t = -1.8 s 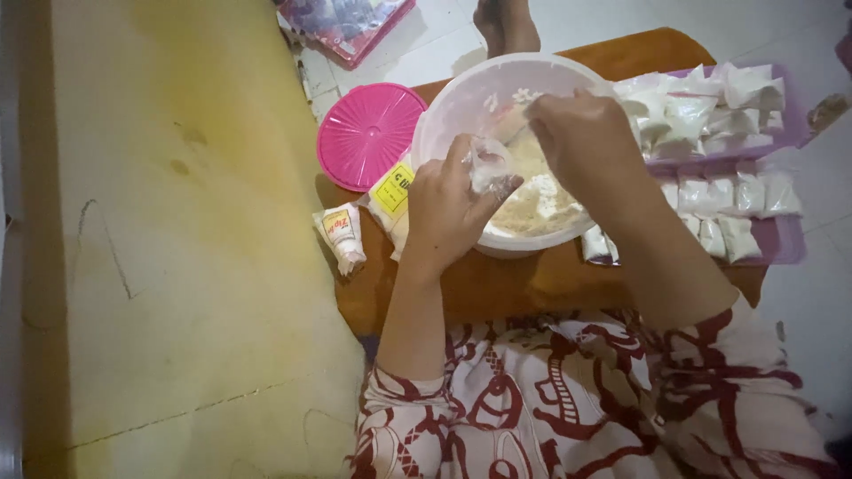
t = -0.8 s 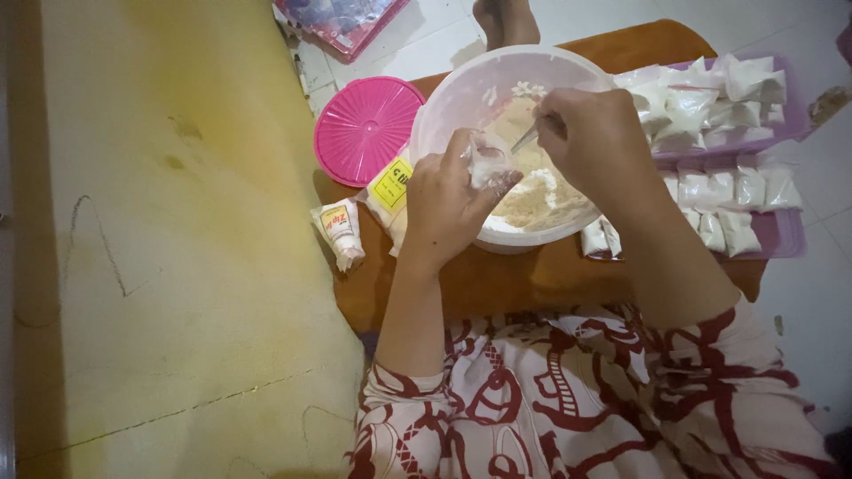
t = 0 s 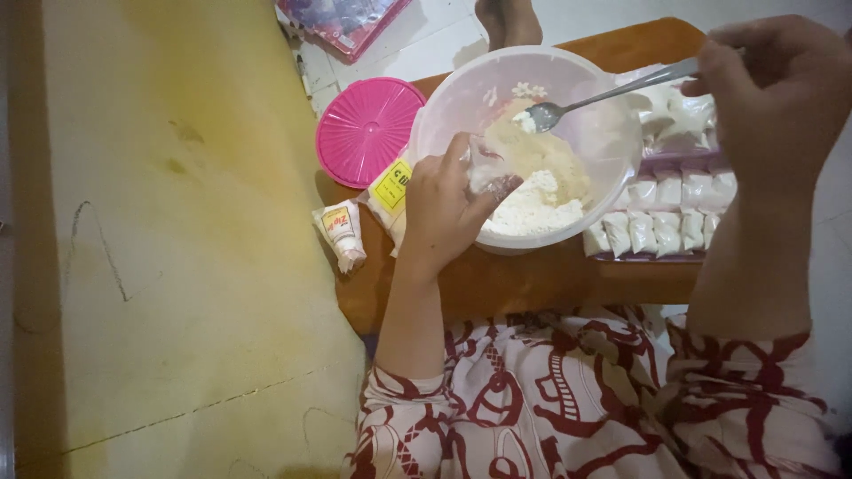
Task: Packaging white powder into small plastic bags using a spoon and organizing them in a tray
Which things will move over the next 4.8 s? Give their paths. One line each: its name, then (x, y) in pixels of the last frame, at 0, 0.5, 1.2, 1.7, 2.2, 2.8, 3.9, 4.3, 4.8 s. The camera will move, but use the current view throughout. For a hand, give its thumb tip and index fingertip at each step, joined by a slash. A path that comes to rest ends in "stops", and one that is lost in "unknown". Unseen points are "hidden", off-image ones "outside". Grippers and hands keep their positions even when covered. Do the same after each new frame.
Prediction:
long metal spoon: (620, 90) (636, 100) (584, 159) (620, 101) (567, 127) (523, 148) (627, 97) (638, 97) (562, 172)
right hand: (714, 49)/(724, 44) (758, 50)/(767, 37) (669, 154)/(681, 181) (745, 90)/(753, 106) (535, 121)/(534, 119) (540, 130)/(538, 142) (721, 64)/(724, 60) (777, 49)/(785, 35) (634, 153)/(643, 177)

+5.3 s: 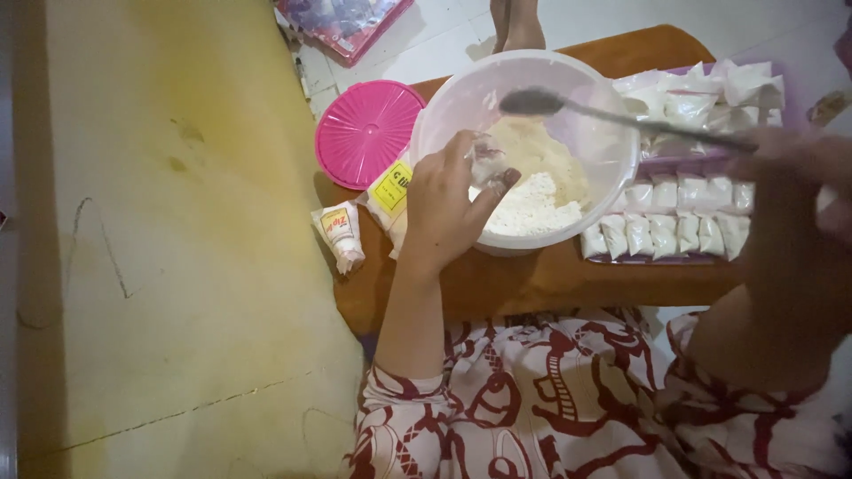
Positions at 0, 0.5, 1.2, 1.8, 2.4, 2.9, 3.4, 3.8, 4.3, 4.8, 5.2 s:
long metal spoon: (626, 121) (521, 136) (527, 156) (531, 140) (602, 97) (640, 101) (573, 174) (619, 124) (565, 140) (524, 152) (560, 122)
right hand: (756, 140)/(752, 161) (542, 121)/(541, 117) (545, 143)/(550, 159) (549, 120)/(550, 118) (697, 61)/(706, 58) (778, 67)/(786, 57) (663, 177)/(664, 182) (731, 125)/(748, 126) (537, 155)/(534, 152) (539, 134)/(555, 157) (610, 86)/(607, 79)

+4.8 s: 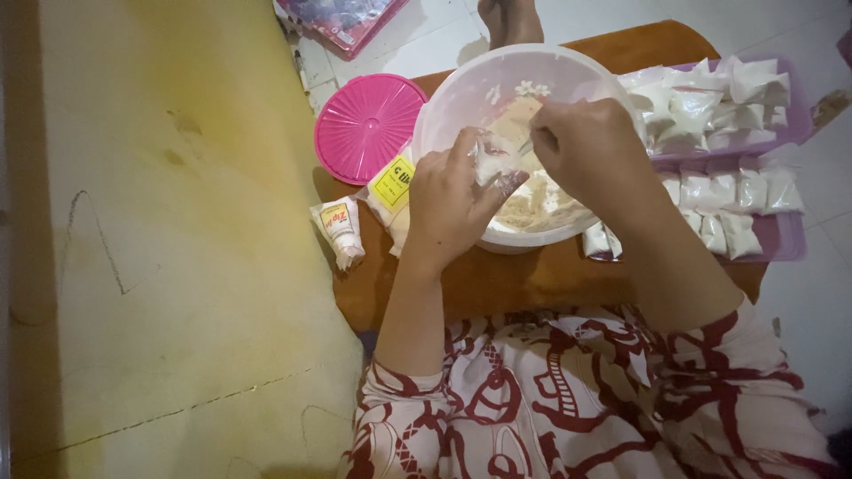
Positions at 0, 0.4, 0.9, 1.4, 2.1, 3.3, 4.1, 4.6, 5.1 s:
long metal spoon: (526, 148) (563, 117) (640, 101) (626, 120) (579, 180) hidden (554, 152) (554, 152) hidden
small clear plastic bag: (497, 160) (493, 159) (494, 169) (499, 173) (495, 174) (503, 155) (528, 132) stops
left hand: (520, 173)/(482, 140) (521, 173)/(487, 147) (521, 180)/(483, 144) (523, 186)/(485, 146) (522, 179)/(481, 152) (529, 175)/(486, 131) (510, 123)/(504, 114) (499, 129)/(502, 120) (497, 128)/(495, 123)
right hand: (541, 129)/(557, 153) (614, 82)/(611, 74) (763, 58)/(766, 56) (760, 80)/(766, 61) (659, 213)/(671, 207) (560, 107)/(567, 85) (550, 115)/(559, 108) stops

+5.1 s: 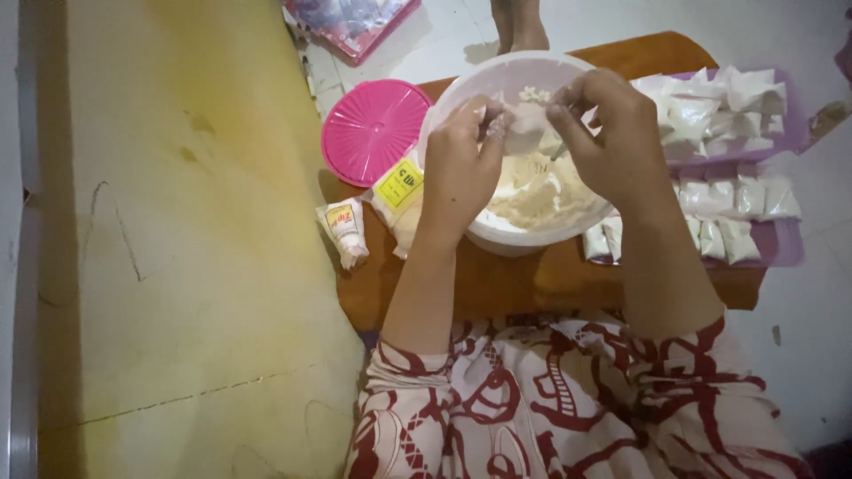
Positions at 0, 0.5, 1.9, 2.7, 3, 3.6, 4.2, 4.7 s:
left hand: (504, 125)/(502, 121) (504, 128)/(506, 123) (524, 142)/(525, 114) (515, 151)/(509, 107) (512, 151)/(505, 110) (513, 135)/(494, 105) (507, 130)/(488, 111) (519, 131)/(495, 92)
right hand: (555, 112)/(563, 111) (547, 133)/(554, 108) (552, 135)/(555, 119) (538, 148)/(538, 122) (541, 145)/(542, 122) (553, 127)/(565, 105) (567, 116)/(594, 91) (559, 119)/(589, 92)

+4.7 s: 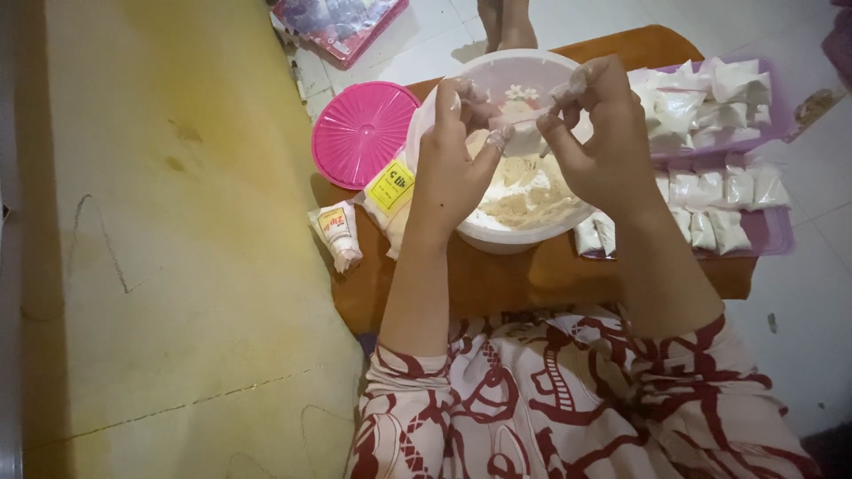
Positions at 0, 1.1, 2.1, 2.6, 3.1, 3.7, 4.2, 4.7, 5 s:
small clear plastic bag: (519, 132) (518, 121) (817, 131) (796, 178) (805, 170) stops
left hand: (505, 132)/(479, 94) (508, 140)/(474, 83) (518, 125)/(490, 94) (521, 125)/(498, 99) (518, 125)/(495, 98) (533, 132)/(511, 109) (530, 133)/(507, 109) stops
right hand: (545, 119)/(572, 91) (520, 148)/(537, 69) (818, 164)/(833, 161) (791, 218)/(806, 189) (755, 197)/(772, 181) (617, 243)/(608, 219) (621, 217)/(632, 191) (656, 215)/(668, 179) (688, 226)/(683, 188)

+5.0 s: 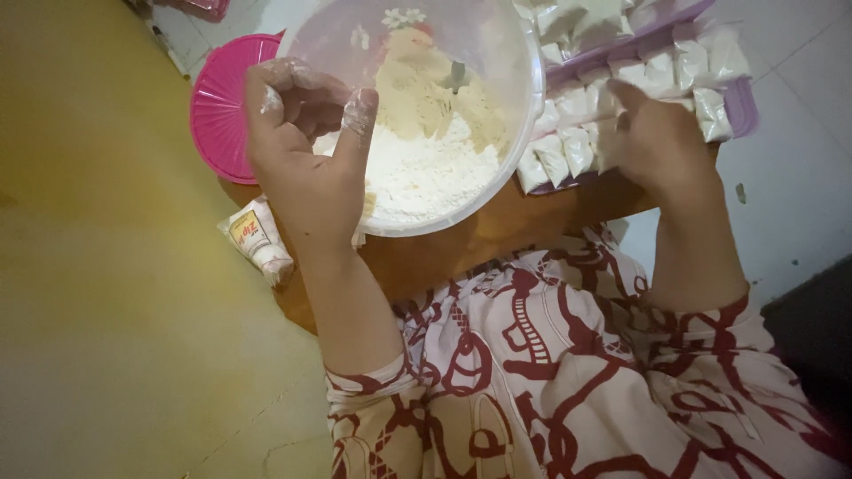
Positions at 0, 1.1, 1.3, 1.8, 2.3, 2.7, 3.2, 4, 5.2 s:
right hand: (625, 136)/(615, 87) (703, 109)/(690, 65) (739, 93)/(731, 46) (636, 163)/(606, 109) (573, 209)/(551, 159) (586, 209)/(570, 153) (624, 177)/(604, 137) (667, 169)/(647, 127) (752, 144)/(733, 112)

